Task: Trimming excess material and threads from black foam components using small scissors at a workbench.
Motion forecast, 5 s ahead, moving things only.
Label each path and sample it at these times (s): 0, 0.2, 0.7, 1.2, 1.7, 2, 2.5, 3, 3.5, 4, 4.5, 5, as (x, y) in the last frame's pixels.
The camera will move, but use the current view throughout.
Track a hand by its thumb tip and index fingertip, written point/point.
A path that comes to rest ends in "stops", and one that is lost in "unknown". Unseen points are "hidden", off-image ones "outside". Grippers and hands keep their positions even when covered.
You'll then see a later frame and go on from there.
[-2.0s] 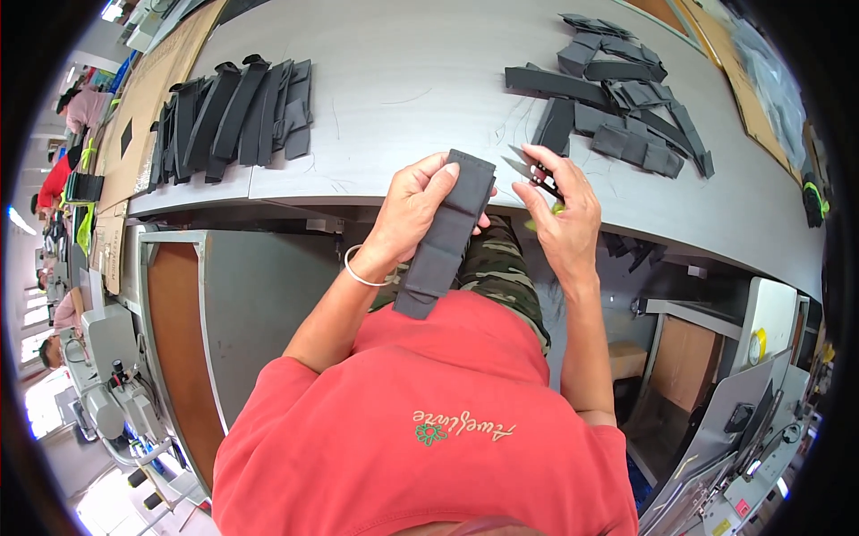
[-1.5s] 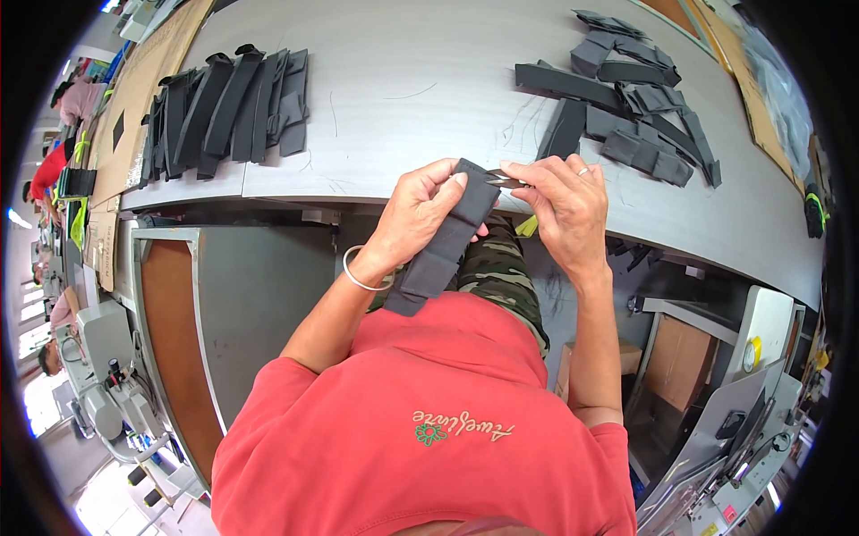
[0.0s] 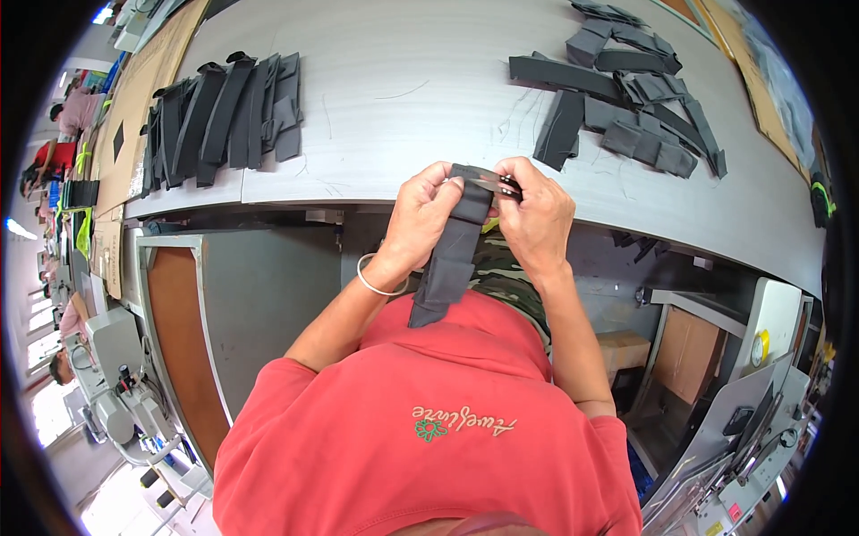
black folded fabric strap: (455, 244) (450, 246) (447, 242) (463, 235) (443, 238) (445, 237) (410, 237) (421, 241) (426, 240) stops
small thread snips with yellow ribbon: (499, 186) (530, 183) (497, 179) (486, 190) (497, 141) (486, 141) (468, 180) (457, 210) (455, 208) (451, 213) (450, 221) (442, 221)
left hand: (459, 179)/(473, 182) (451, 175)/(473, 177) (448, 172)/(468, 172) (450, 169)/(465, 149) (463, 168)/(470, 174) (442, 155)/(463, 163) (392, 157)/(433, 156) (404, 160)/(445, 156) (410, 157)/(450, 155) (417, 156)/(456, 152) stops
right hand: (498, 185)/(501, 177) (515, 186)/(524, 175) (497, 186)/(497, 176) (474, 196)/(465, 175) (471, 139)/(479, 140) (462, 139)/(467, 141) (456, 191)/(456, 165) (455, 216)/(451, 202) (454, 214)/(456, 205) (449, 220)/(437, 198) (452, 224)/(431, 202) (447, 221)/(427, 203)

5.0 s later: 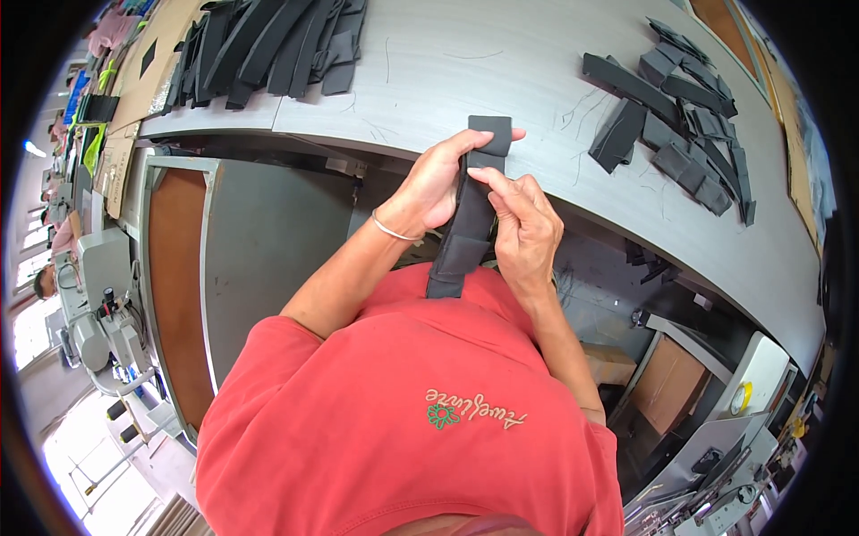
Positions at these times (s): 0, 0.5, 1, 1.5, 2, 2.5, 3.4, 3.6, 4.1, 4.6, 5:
black folded fabric strap: (470, 212) (460, 207) (465, 212) (470, 218) (490, 207) (511, 206) (488, 202) (488, 205) (489, 209) stops
small thread snips with yellow ribbon: (491, 192) (494, 185) (489, 186) (530, 169) (595, 158) (556, 182) (570, 194) (548, 198) stops
left hand: (481, 128)/(515, 134) (461, 125)/(501, 127) (490, 134)/(517, 140) (491, 144)/(514, 152) (505, 174)/(517, 160) (526, 159)/(521, 138) (512, 159)/(510, 149) (513, 160)/(511, 151) (515, 163)/(514, 153) stops
right hand: (494, 194)/(481, 170) (493, 194)/(490, 171) (490, 189)/(486, 174) (507, 169)/(519, 153) (565, 151)/(572, 145) (531, 173)/(533, 171) (556, 196)/(563, 176) (541, 205)/(545, 183) stops

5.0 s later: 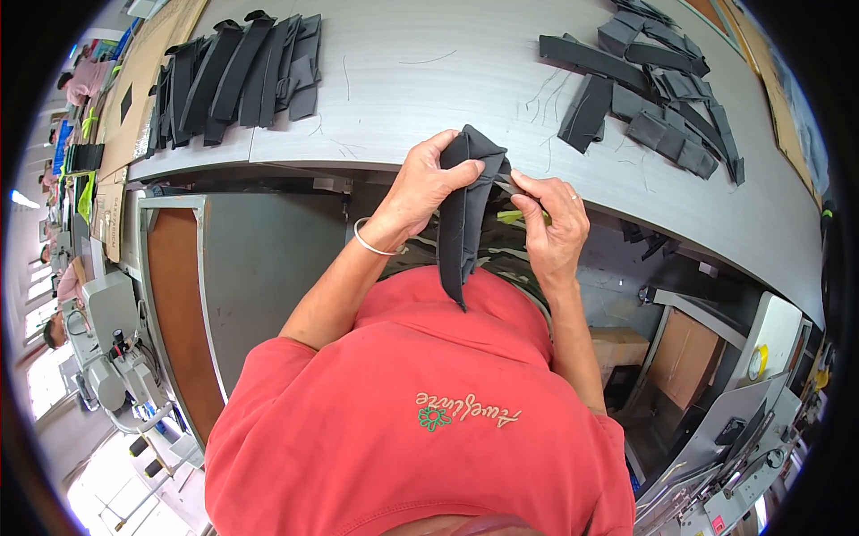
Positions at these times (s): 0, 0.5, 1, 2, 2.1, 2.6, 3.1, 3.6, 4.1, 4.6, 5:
black folded fabric strap: (463, 212) (464, 213) (469, 235) (478, 139) (477, 138) (474, 114) (465, 113) (478, 126) (470, 126) (467, 129) (472, 120)
small thread snips with yellow ribbon: (518, 190) (514, 190) (536, 171) (521, 193) (517, 198) (535, 189) (536, 180) (522, 177) (528, 175) (507, 159) (515, 163)
left hand: (482, 163)/(482, 152) (482, 166)/(482, 150) (497, 214)/(499, 157) (459, 147)/(461, 113) (453, 139)/(460, 115) (466, 126)/(456, 115) (480, 163)/(472, 106) (480, 186)/(474, 128) (478, 185)/(474, 133) (481, 183)/(472, 137) (490, 176)/(484, 124)
right hand: (511, 195)/(515, 177) (510, 197)/(510, 180) (507, 182)/(511, 141) (512, 205)/(498, 171) (509, 208)/(498, 174) (519, 195)/(511, 164) (528, 181)/(533, 153) (522, 174)/(521, 165) (522, 177)/(525, 168) (504, 163)/(512, 159) (509, 161)/(509, 162)

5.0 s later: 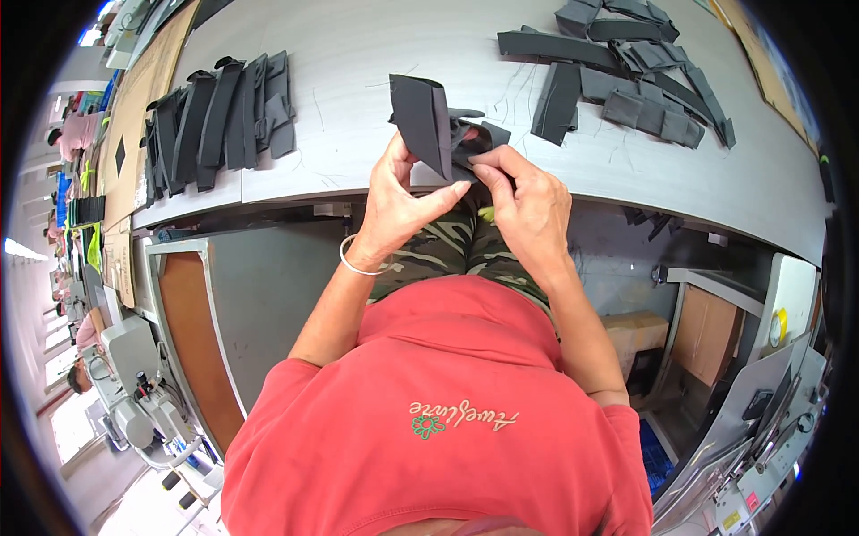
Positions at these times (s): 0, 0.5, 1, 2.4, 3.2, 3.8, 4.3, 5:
black folded fabric strap: (438, 134) (448, 149) (460, 183) (444, 180) (444, 166) (446, 163) (455, 207) (452, 186)
small thread snips with yellow ribbon: (489, 169) (532, 154) (517, 126) (479, 193) (490, 199) (510, 188) (518, 172) (515, 192)
left hand: (464, 187)/(450, 136) (453, 153)/(446, 125) (466, 174)/(453, 141) (428, 180)/(458, 176) (429, 174)/(458, 170) (430, 171)/(459, 163) (465, 167)/(482, 170) (457, 164)/(462, 134)
right hand: (482, 167)/(484, 168) (525, 156)/(523, 144) (514, 125)/(514, 114) (476, 204)/(479, 181) (479, 203)/(482, 193) (482, 201)/(489, 178) (488, 171)/(489, 180) (507, 197)/(509, 180)

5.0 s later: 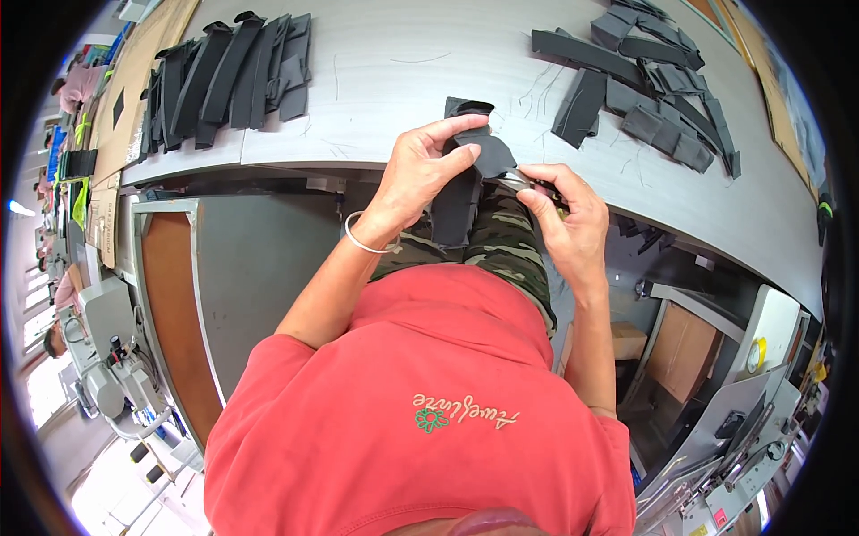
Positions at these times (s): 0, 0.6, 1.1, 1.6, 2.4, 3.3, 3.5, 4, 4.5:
black folded fabric strap: (467, 172) (467, 176) (470, 176) (474, 174) (483, 159) (510, 165) (493, 164) (491, 132) (500, 116)
small thread snips with yellow ribbon: (532, 186) (520, 191) (529, 187) (535, 173) (511, 173) (613, 132) (577, 166) (572, 167) (571, 114)
left hand: (475, 151)/(484, 122) (478, 159)/(487, 131) (478, 155)/(482, 149) (490, 176)/(493, 130) (487, 186)/(501, 139) (503, 202)/(517, 143) (500, 146)/(504, 159) (489, 89)/(495, 126) (502, 78)/(503, 112)
right hand: (522, 190)/(527, 173) (511, 196)/(514, 185) (513, 189)/(516, 180) (522, 171)/(528, 167) (500, 173)/(505, 167) (570, 126)/(571, 133) (534, 151)/(539, 140) (539, 173)/(544, 129) (569, 123)/(569, 102)

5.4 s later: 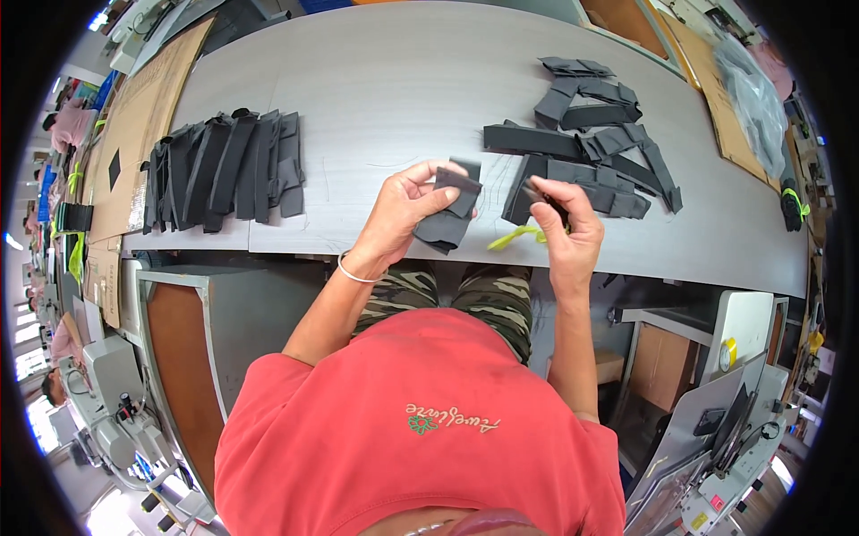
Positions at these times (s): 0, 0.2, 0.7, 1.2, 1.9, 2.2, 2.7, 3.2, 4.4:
black folded fabric strap: (450, 209) (443, 194) (431, 182) (427, 193) (430, 196) (433, 199) (441, 202) (430, 177) (452, 221)
small thread snips with yellow ribbon: (548, 204) (517, 216) (461, 211) (476, 224) (481, 208) (482, 211) (444, 214) (490, 191) (491, 214)
left hand: (457, 185)/(461, 190) (445, 199)/(432, 184) (430, 206)/(423, 197) (433, 207)/(416, 179) (433, 219)/(411, 158) (435, 226)/(417, 166) (437, 232)/(431, 194) (423, 214)/(420, 183) (456, 220)/(453, 198)
right hand: (523, 208)/(525, 189) (502, 218)/(501, 198) (458, 217)/(454, 204) (451, 221)/(455, 214) (468, 214)/(469, 199) (471, 216)/(472, 204) (444, 218)/(445, 208) (480, 199)/(484, 181) (477, 220)/(493, 193)

